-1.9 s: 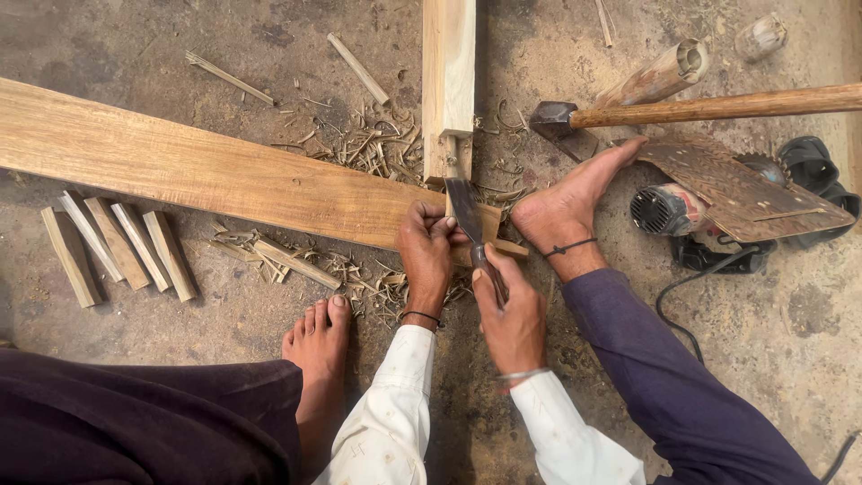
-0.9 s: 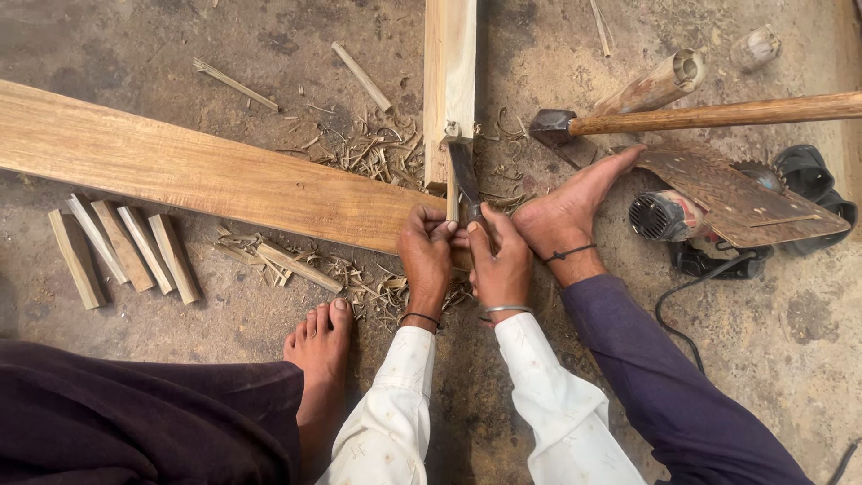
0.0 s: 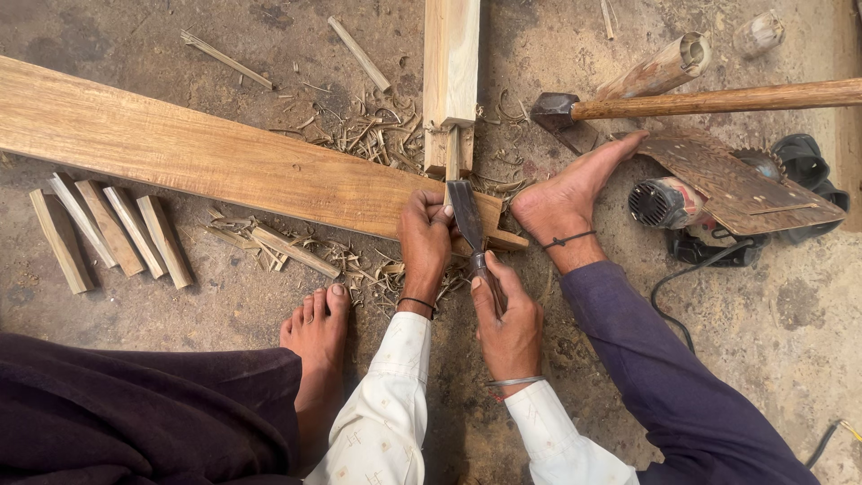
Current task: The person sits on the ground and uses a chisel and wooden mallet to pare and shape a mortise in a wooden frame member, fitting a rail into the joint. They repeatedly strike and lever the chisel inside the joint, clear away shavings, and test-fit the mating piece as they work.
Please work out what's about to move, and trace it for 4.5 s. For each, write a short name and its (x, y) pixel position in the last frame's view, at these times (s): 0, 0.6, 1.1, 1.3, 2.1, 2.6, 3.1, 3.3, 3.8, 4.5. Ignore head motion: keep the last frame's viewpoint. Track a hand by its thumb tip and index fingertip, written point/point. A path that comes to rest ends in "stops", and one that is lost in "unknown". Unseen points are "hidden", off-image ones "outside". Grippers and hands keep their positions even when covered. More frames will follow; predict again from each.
wide chisel with dark wooden handle: (477, 248) (475, 242) (473, 231) (474, 214) (470, 192) (483, 224) (475, 237) (472, 242) (472, 245) (477, 228)
right hand: (479, 291)/(486, 265) (476, 281)/(484, 256) (473, 265)/(480, 239) (477, 246)/(484, 224) (467, 217)/(477, 194) (485, 254)/(490, 232) (474, 266)/(481, 241) (473, 277)/(478, 253) (471, 261)/(477, 236) (477, 247)/(484, 223)

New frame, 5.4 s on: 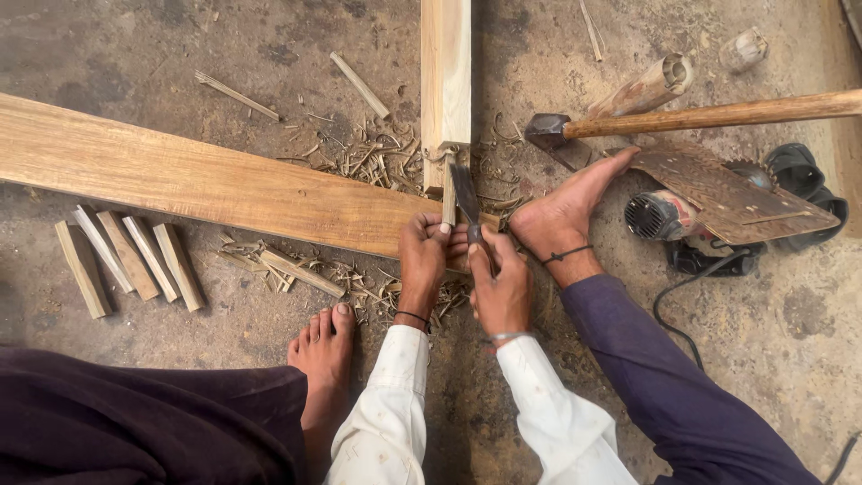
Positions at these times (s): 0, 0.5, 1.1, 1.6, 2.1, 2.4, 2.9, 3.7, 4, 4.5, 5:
wide chisel with dark wooden handle: (473, 222) (475, 210) (504, 227) (480, 248) (480, 250) (480, 249) (480, 250) (481, 253) (481, 256) (488, 268) (488, 282)
left hand: (446, 220)/(450, 219) (445, 219)/(449, 217) (445, 218)/(453, 214) (454, 218)/(465, 222) (446, 215)/(464, 228) (450, 215)/(470, 231) (439, 213)/(449, 217) (456, 220)/(469, 233) (455, 224)/(469, 229) (458, 226)/(467, 227) (454, 228)/(458, 224)
right hand: (473, 248)/(479, 227) (471, 231)/(479, 211) (511, 249)/(512, 233) (482, 281)/(489, 258) (485, 282)/(491, 257) (484, 283)/(489, 259) (485, 283)/(490, 260) (484, 289)/(492, 261) (480, 291)/(490, 262) (489, 307)/(495, 279) (490, 313)/(499, 285)

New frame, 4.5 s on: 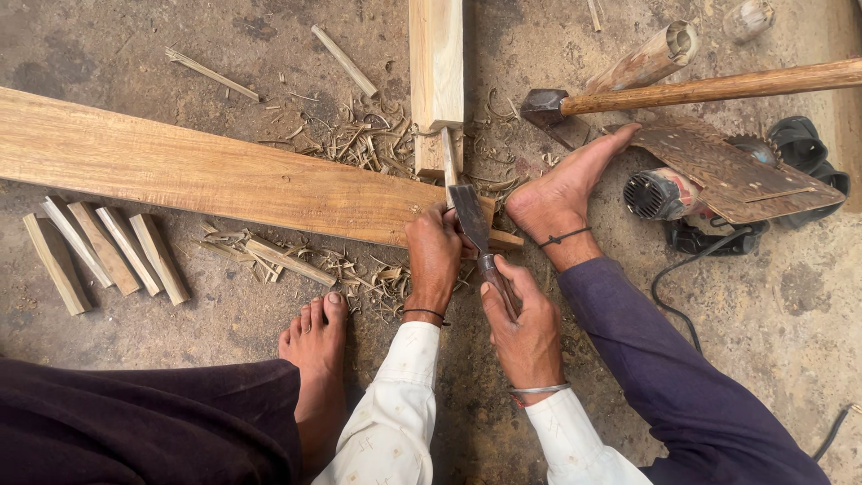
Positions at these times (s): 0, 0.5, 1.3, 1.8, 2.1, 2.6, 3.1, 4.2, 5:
wide chisel with dark wooden handle: (483, 252) (484, 267) (482, 254) (475, 190) (486, 238) (487, 255) (483, 251) (479, 240) (478, 210)
right hand: (485, 292)/(491, 263) (486, 298)/(495, 269) (482, 279)/(488, 252) (474, 214)/(483, 194) (492, 274)/(498, 248) (487, 281)/(494, 254) (488, 293)/(496, 267) (480, 268)/(488, 239) (477, 236)/(485, 215)

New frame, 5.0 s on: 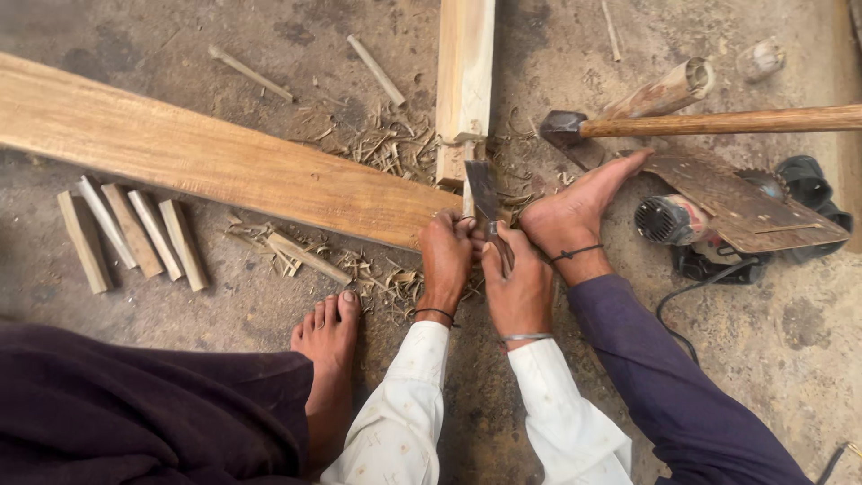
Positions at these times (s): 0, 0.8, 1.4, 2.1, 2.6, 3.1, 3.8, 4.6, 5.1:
wide chisel with dark wooden handle: (492, 222) (492, 274) (489, 256) (488, 214) (491, 234) (516, 216) (518, 237) (510, 240) (488, 259)
right hand: (490, 248)/(498, 228) (492, 304)/(498, 281) (490, 284)/(494, 259) (489, 241)/(493, 221) (490, 250)/(495, 230) (520, 242)/(523, 228) (522, 266)/(524, 246) (521, 268)/(518, 247) (495, 291)/(498, 266)

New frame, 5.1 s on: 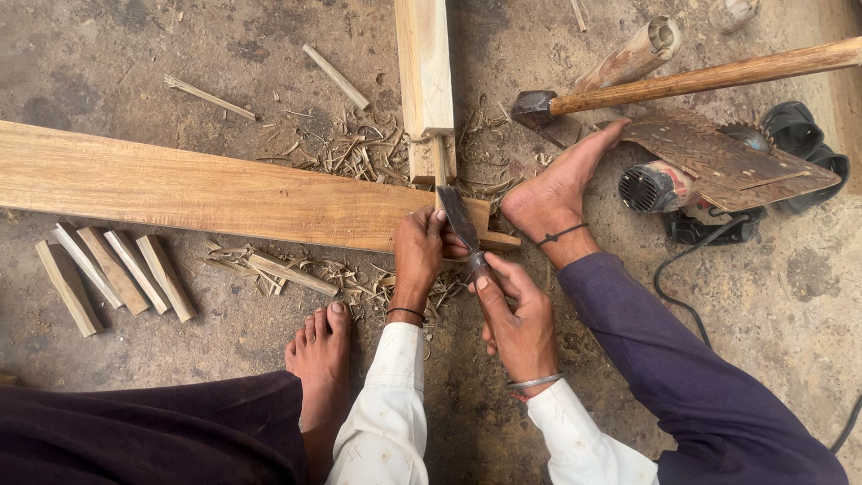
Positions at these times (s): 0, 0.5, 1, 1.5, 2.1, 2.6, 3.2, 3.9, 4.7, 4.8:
wide chisel with dark wooden handle: (474, 251) (483, 259) (478, 254) (478, 241) (482, 242) (476, 215) (478, 210) (471, 188) (473, 228) (470, 223)
right hand: (484, 282)/(486, 256) (489, 292)/(491, 265) (485, 285)/(487, 260) (483, 277)/(485, 254) (488, 274)/(493, 250) (480, 248)/(482, 227) (478, 235)/(483, 216) (473, 212)/(480, 197) (478, 251)/(480, 231) (474, 249)/(476, 231)

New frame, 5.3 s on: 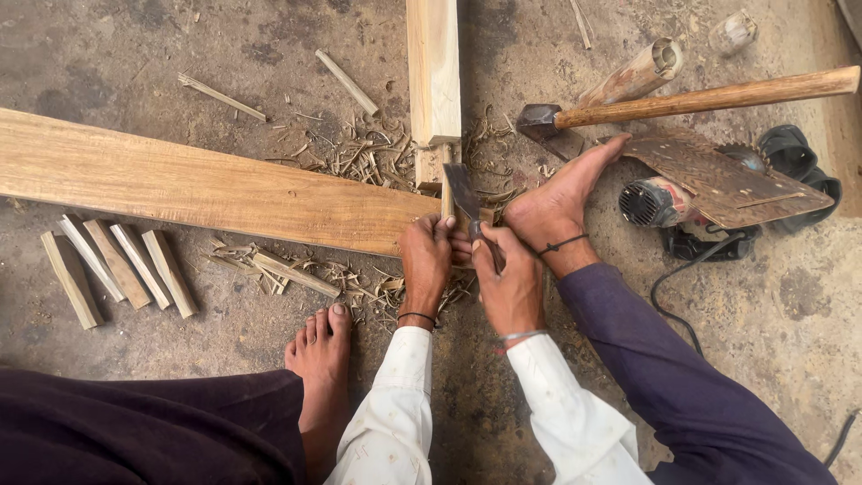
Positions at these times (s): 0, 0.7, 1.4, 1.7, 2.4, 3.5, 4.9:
wide chisel with dark wooden handle: (475, 221) (470, 209) (477, 245) (479, 245) (479, 209) (484, 267) (483, 241)
right hand: (478, 234)/(481, 221) (471, 225)/(476, 212) (481, 276)/(486, 254) (480, 280)/(484, 257) (479, 221)/(487, 205) (485, 303)/(487, 281) (483, 274)/(487, 255)

